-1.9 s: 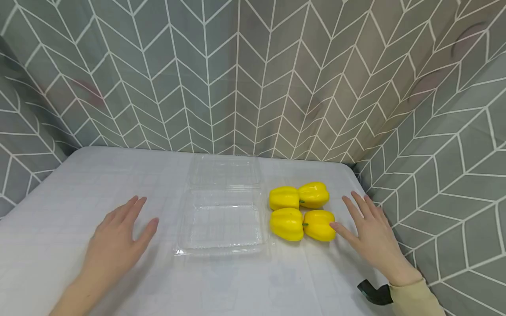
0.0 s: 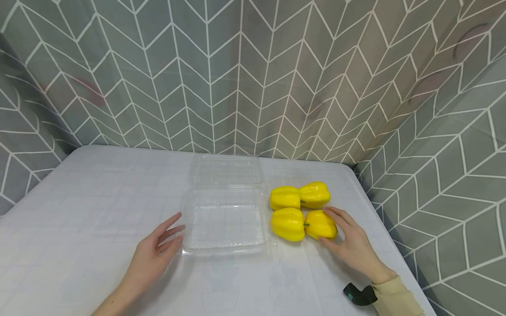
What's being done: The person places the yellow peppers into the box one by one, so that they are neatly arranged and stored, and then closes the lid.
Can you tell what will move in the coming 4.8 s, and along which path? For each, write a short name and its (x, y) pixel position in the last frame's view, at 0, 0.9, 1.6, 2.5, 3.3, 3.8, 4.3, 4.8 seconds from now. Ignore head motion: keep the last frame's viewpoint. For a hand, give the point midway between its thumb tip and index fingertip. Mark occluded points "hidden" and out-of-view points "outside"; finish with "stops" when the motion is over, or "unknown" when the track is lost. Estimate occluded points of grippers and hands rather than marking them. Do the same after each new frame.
yellow bell pepper: (320, 225) (329, 217) (312, 205) (273, 203) (247, 213) (246, 213) (246, 210) (246, 209)
right hand: (322, 227) (331, 219) (315, 205) (274, 204) (245, 212) stops

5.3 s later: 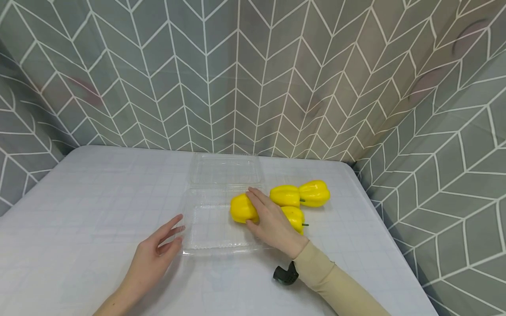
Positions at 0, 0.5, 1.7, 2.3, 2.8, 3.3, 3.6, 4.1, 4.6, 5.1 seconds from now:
right hand: (245, 208) (248, 208) (268, 201) (283, 193) (295, 190) (308, 188) (313, 188) (319, 188) (320, 190) (318, 192)

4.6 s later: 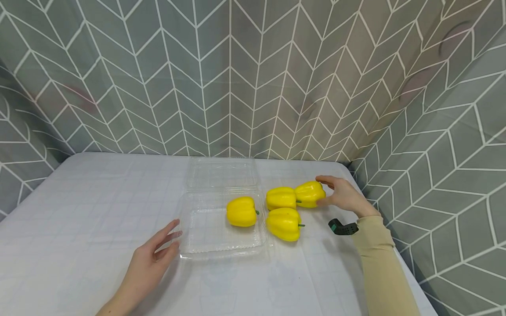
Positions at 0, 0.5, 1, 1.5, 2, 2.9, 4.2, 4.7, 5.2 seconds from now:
yellow bell pepper: (310, 195) (310, 194) (311, 193) hidden hidden hidden (293, 179) (285, 182) (276, 185)

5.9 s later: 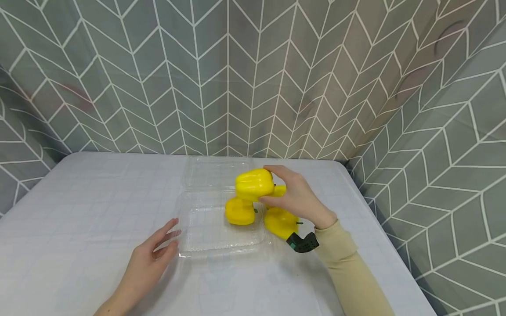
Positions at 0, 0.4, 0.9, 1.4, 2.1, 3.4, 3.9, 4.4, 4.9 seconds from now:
yellow bell pepper: (255, 184) (242, 188) (231, 192) (216, 202) (201, 210) stops
right hand: (260, 184) (248, 187) (236, 191) (221, 202) (206, 209) (205, 211) (208, 210) (212, 210) (219, 207)

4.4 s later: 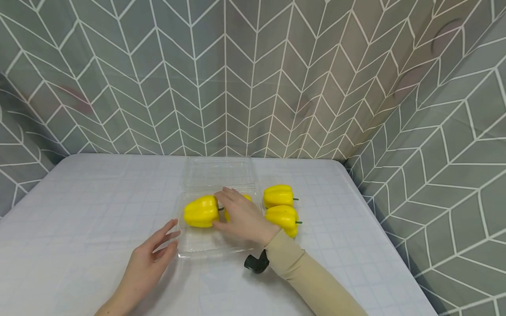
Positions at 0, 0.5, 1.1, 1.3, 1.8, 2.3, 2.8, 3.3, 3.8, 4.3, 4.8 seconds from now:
right hand: (211, 211) (218, 207) (233, 198) (237, 196) (251, 190) (267, 184) (278, 183) (282, 184) (282, 186) (283, 188) (284, 193)

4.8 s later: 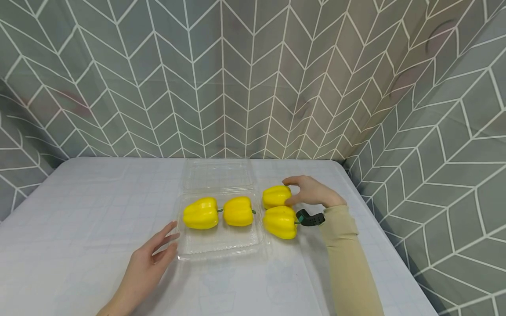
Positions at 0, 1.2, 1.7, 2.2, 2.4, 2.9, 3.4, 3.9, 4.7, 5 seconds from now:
yellow bell pepper: (277, 197) (278, 193) (278, 192) (278, 190) (278, 189) (279, 186) (280, 183) (278, 184) (268, 184) (261, 188)
right hand: (283, 193) (281, 192) (281, 190) (281, 188) (281, 187) (282, 184) (283, 181) (279, 181) (269, 182) (261, 187)

